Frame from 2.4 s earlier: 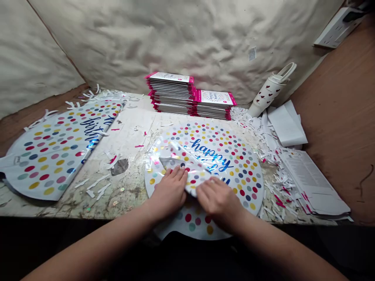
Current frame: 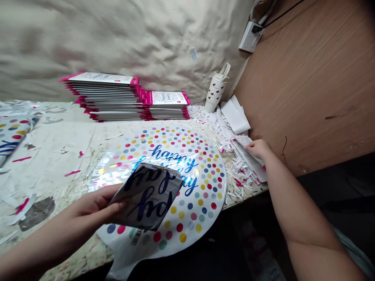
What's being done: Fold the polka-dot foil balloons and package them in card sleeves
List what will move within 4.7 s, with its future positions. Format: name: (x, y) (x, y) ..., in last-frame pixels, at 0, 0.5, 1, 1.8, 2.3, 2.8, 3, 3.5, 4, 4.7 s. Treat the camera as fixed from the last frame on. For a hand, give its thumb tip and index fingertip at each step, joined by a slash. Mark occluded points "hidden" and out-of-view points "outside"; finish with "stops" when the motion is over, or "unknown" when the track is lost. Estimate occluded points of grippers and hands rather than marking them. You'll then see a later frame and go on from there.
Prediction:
polka-dot foil balloon: (148, 195) (161, 231) (201, 169) (194, 180) hidden hidden hidden hidden hidden hidden
white and pink card sleeve: (251, 156) (157, 183) (154, 209) (151, 215) (152, 215) (166, 162) (160, 167) (168, 201) (170, 207) (162, 185)
left hand: (125, 204)/(140, 192) (141, 229)/(157, 221) (152, 214)/(151, 215) (178, 192)/(178, 190) (175, 188)/(177, 186) (152, 180)/(134, 143) (150, 195)/(141, 165) (154, 199)/(152, 211) (160, 201)/(158, 219) (159, 198)/(163, 202)
right hand: (248, 145)/(250, 147) (163, 208)/(158, 205) (202, 172)/(205, 171) (195, 173)/(198, 174) (184, 184)/(182, 185) (184, 173)/(182, 161) (180, 175)/(183, 161) (171, 182)/(164, 183) (170, 189)/(164, 193) (178, 199)/(168, 175)

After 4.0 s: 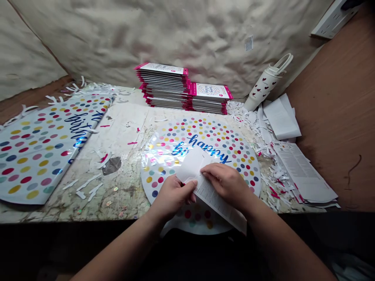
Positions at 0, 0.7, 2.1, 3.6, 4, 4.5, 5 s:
polka-dot foil balloon: (208, 156) (208, 156) (208, 156) (208, 156) (208, 156) (208, 156) (202, 161)
white and pink card sleeve: (208, 190) (203, 168) (190, 157) (202, 157) (231, 147) (164, 64) (162, 67)
left hand: (199, 182)/(195, 196) (199, 178)/(201, 183) (180, 181)/(184, 192) (191, 176)/(191, 165) (194, 165)/(202, 146) (158, 68)/(165, 65) (199, 229)/(200, 223)
right hand: (209, 174)/(202, 176) (214, 185)/(209, 160) (195, 184)/(186, 174) (256, 215)/(254, 205) (262, 146)/(255, 137) (235, 161)/(231, 152) (234, 216)/(217, 206)

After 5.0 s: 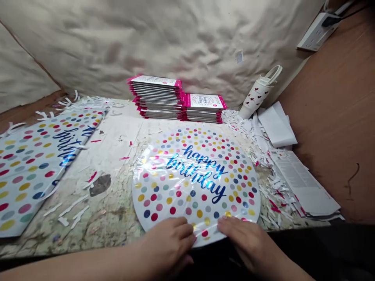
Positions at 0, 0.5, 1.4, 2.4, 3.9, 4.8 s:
polka-dot foil balloon: (197, 178) (198, 189) (198, 182) (194, 156) (178, 147) (171, 154)
left hand: (194, 260)/(196, 251) (197, 227)/(193, 226) (148, 209)/(160, 182) (159, 152)/(154, 149) (203, 197)/(202, 174) (151, 188)/(149, 176)
right hand: (233, 241)/(214, 230) (219, 253)/(211, 223) (209, 231)/(203, 229) (239, 155)/(241, 160) (177, 175)/(172, 155) (158, 166)/(156, 166)

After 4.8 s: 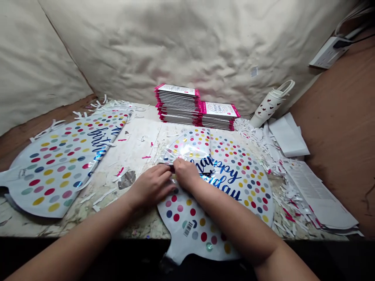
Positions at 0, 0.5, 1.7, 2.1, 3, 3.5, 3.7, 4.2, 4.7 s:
polka-dot foil balloon: (192, 155) (200, 163) (199, 195) (198, 182) (197, 181) (210, 208) (210, 211) (206, 180) (199, 178)
left hand: (174, 183)/(171, 173) (150, 157)/(149, 147) (227, 189)/(232, 176) (174, 172)/(178, 165) (205, 221)/(202, 193) (196, 216)/(213, 201) (196, 221)/(211, 210) (199, 183)/(193, 187) (195, 181)/(187, 181)
right hand: (179, 165)/(177, 165) (218, 192)/(209, 186) (229, 222)/(219, 219) (225, 177)/(226, 187) (221, 197)/(214, 186) (230, 208)/(237, 183) (225, 220)/(212, 214) (216, 170)/(214, 168) (192, 183)/(192, 167)

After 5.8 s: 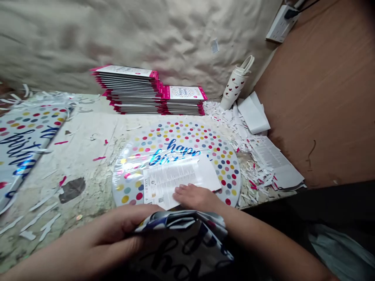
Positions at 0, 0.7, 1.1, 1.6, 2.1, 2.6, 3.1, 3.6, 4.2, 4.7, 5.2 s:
polka-dot foil balloon: (185, 244) (217, 166) (217, 178) (213, 182) (214, 184) (213, 183) (211, 180) (210, 178) (211, 182) hidden hidden
white and pink card sleeve: (182, 181) (173, 199) (168, 203) (166, 207) (165, 209) (167, 207) (166, 207) (166, 207) (167, 206) (168, 204) (192, 149)
left hand: (152, 242)/(166, 231) (163, 214)/(159, 217) (195, 187)/(197, 186) (194, 186)/(200, 194) (205, 201)/(199, 199) (205, 203)/(199, 201) (202, 201)/(200, 199) (204, 201)/(205, 201) (202, 201)/(203, 202) (200, 201)/(205, 199) unknown
right hand: (180, 204)/(169, 194) (221, 169)/(220, 167) (222, 182)/(221, 179) (216, 185)/(213, 179) (216, 188)/(214, 183) (214, 185)/(210, 176) (209, 169)/(209, 168) (209, 172)/(210, 171) (208, 179)/(214, 176) (203, 184)/(201, 183) (211, 171)/(207, 161)

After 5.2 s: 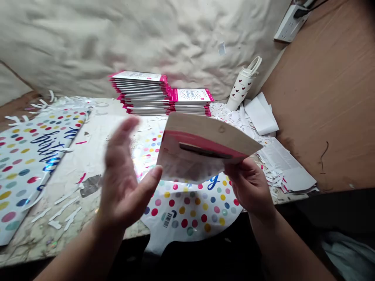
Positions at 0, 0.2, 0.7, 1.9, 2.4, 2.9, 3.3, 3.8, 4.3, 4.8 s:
white and pink card sleeve: (202, 148) (195, 155) (200, 199) (203, 199) (203, 196) (176, 183) (173, 177) (172, 173) (169, 172) (172, 168)
right hand: (220, 169)/(216, 160) (203, 179)/(204, 161) (206, 150)/(202, 152) (201, 177)/(197, 180) (227, 161)/(225, 161) (199, 184)/(185, 176) (192, 204)/(187, 202) (187, 196)/(173, 190) (186, 197)/(176, 190) (183, 199)/(176, 188)

